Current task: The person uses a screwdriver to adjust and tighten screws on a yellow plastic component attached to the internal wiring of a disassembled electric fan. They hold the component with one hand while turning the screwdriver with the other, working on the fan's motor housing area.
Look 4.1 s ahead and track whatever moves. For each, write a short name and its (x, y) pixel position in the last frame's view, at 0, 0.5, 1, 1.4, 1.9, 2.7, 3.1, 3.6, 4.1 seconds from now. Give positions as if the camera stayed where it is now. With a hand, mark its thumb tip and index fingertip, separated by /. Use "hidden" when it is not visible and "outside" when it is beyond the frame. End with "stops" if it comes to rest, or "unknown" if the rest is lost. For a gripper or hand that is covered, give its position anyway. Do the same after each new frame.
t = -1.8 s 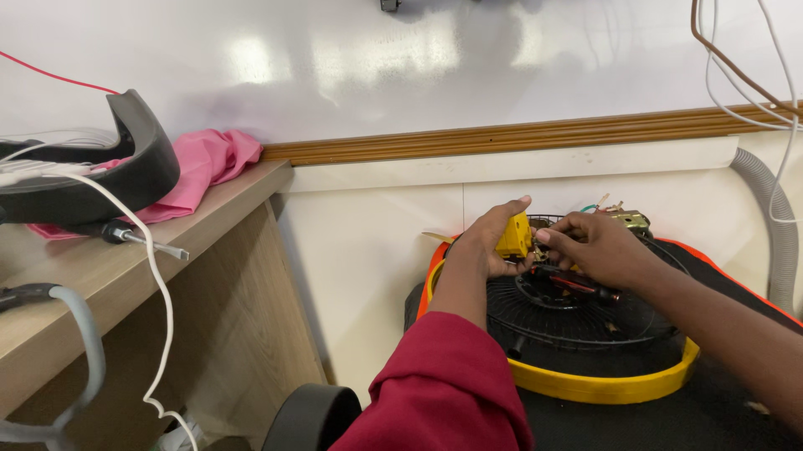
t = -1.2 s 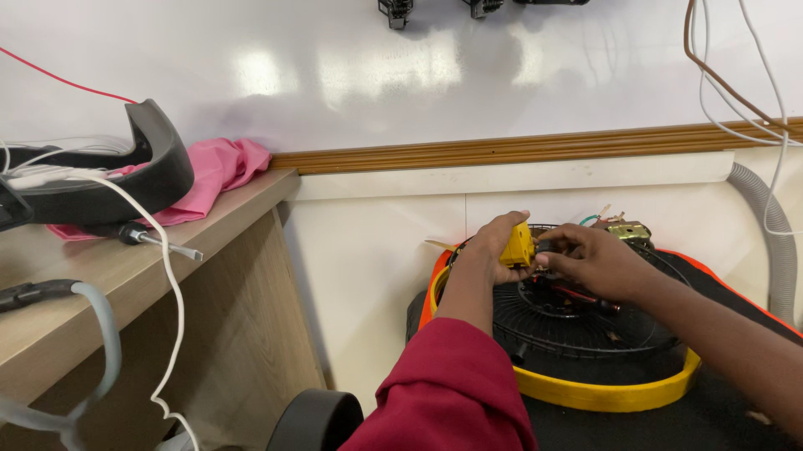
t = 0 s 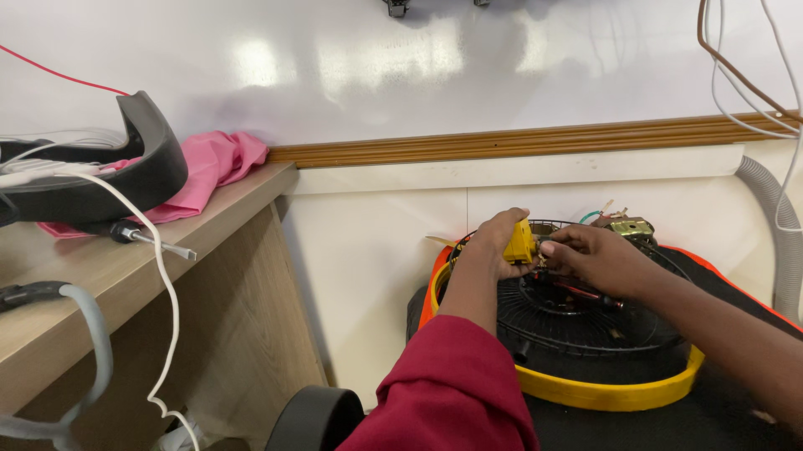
right hand: (546, 250)/(548, 246) (542, 258)/(546, 239) (541, 259)/(541, 240) (542, 263)/(543, 242) (539, 261)/(545, 241) (542, 265)/(541, 241) (541, 268)/(539, 239) (542, 263)/(538, 234) (539, 267)/(541, 229)

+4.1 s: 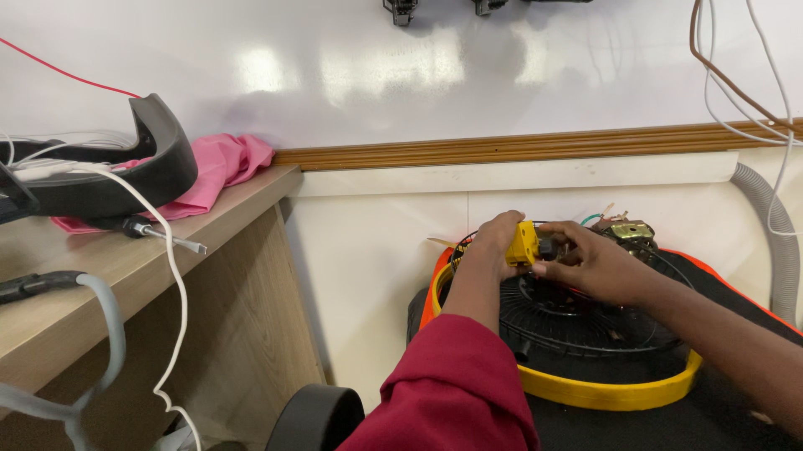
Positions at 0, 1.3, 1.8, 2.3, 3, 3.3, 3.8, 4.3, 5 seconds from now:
right hand: (538, 266)/(539, 229) (541, 251)/(546, 243) (540, 263)/(545, 236) (539, 265)/(541, 237) (537, 262)/(540, 237) (541, 261)/(547, 256) (538, 260)/(544, 239) stops

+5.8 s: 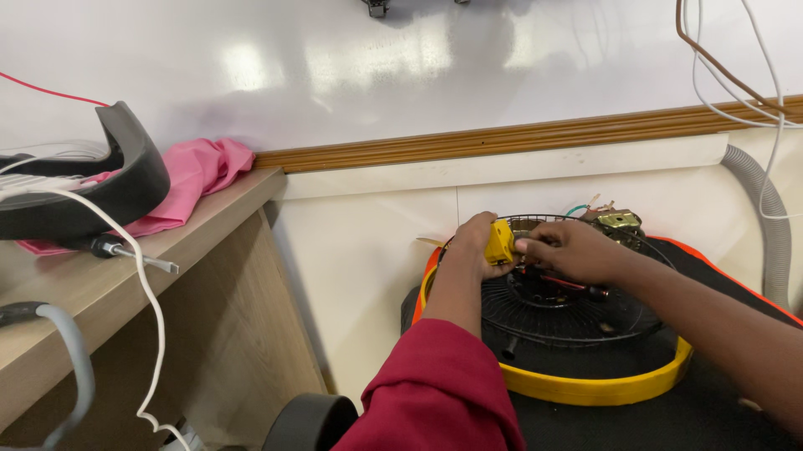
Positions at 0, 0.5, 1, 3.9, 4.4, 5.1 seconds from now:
yellow plastic fan component: (499, 243) (501, 238) (504, 237) hidden hidden (513, 231)
right hand: (520, 252)/(524, 245) (523, 251)/(526, 231) (526, 254)/(527, 233) (526, 250)/(533, 231) (528, 256)/(523, 229) (527, 246)/(535, 235)

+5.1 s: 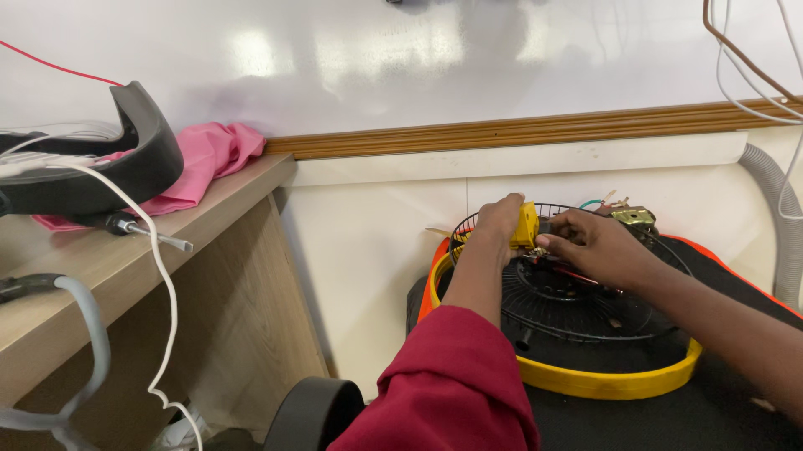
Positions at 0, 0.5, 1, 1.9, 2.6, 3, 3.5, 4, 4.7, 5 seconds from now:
left hand: (520, 195)/(522, 208) (521, 197)/(525, 210) (523, 200)/(527, 208) (526, 198)/(527, 210) (521, 204)/(530, 217) (531, 206)/(543, 216) (522, 207)/(533, 212) (516, 190)/(532, 200) (511, 212)/(520, 211) (537, 202)/(542, 205)
right hand: (541, 241)/(549, 231) (546, 245)/(548, 226) (545, 245)/(554, 206) (544, 245)/(548, 236) (543, 248)/(546, 212) (547, 246)/(547, 234) (535, 248)/(543, 238) (555, 228)/(560, 233) (541, 247)/(527, 222) (560, 223)/(564, 240)

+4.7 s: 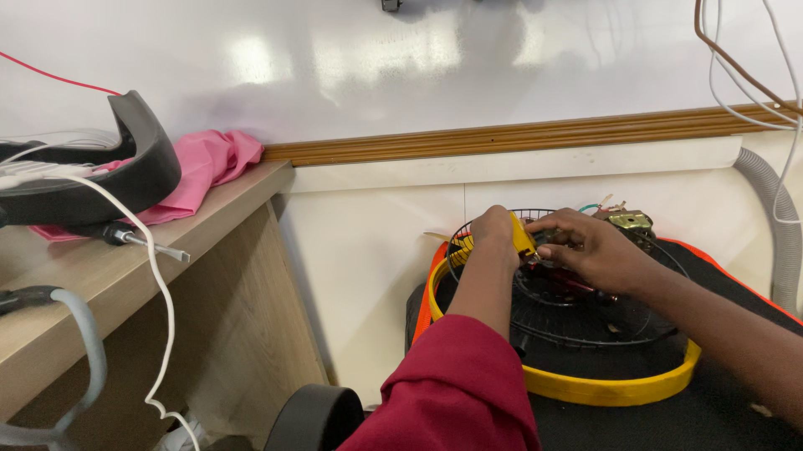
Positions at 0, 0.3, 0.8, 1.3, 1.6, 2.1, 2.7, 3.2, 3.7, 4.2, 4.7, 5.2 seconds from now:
yellow plastic fan component: (522, 237) (534, 233) (523, 234) (525, 234) (543, 243) (524, 233) (534, 232) (542, 231) (536, 228) (530, 225) (548, 227) (536, 233)
left hand: (504, 215)/(513, 215) (529, 205)/(535, 208) (515, 211)/(522, 213) (514, 208)/(522, 209) (507, 193)/(518, 206) (525, 215)/(543, 224) (527, 188)/(534, 197) (530, 213)/(536, 216) (536, 170)/(540, 184) (497, 198)/(504, 208) (518, 195)/(524, 204) (515, 211)/(521, 218)
right hand: (534, 250)/(520, 226) (553, 226)/(556, 242) (538, 250)/(533, 232) (545, 246)/(538, 233) (547, 233)/(550, 236) (537, 233)/(557, 241) (569, 208)/(580, 255) (552, 221)/(571, 246) (574, 212)/(569, 249) (549, 218)/(569, 237) (557, 216)/(569, 245) (546, 223)/(558, 239)

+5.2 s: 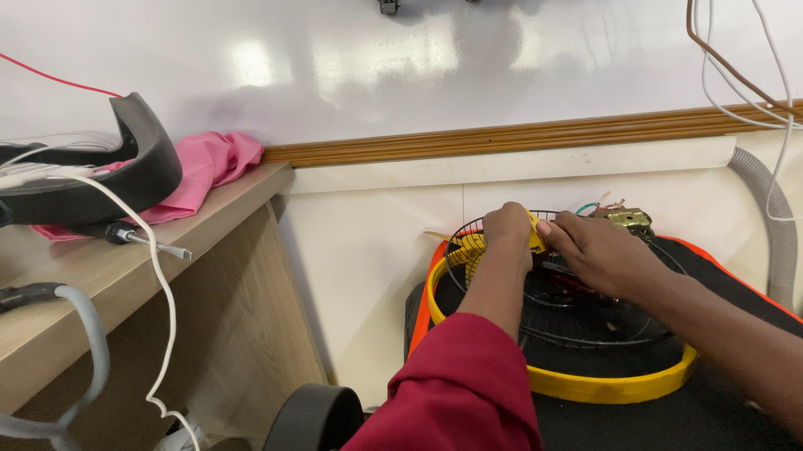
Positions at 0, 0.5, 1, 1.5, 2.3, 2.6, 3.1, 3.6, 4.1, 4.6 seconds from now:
yellow plastic fan component: (534, 233) (541, 233) (548, 233) (551, 232) (554, 230) (551, 232) (545, 234) (554, 238) (563, 241) hidden
left hand: (513, 212)/(520, 218) (535, 171)/(540, 181) (519, 201)/(526, 214) (540, 178)/(547, 191) (541, 208)/(553, 210) (534, 179)/(546, 191) (522, 207)/(529, 214) (524, 181)/(534, 193) (538, 189)/(535, 200) (538, 180)/(543, 194)
right hand: (544, 223)/(556, 239) (573, 207)/(582, 243) (558, 218)/(565, 232) (575, 234)/(578, 223) (568, 217)/(582, 247) (569, 229)/(574, 226) (554, 219)/(565, 243) (573, 225)/(588, 226) (567, 210)/(580, 247) (567, 231)/(572, 228)

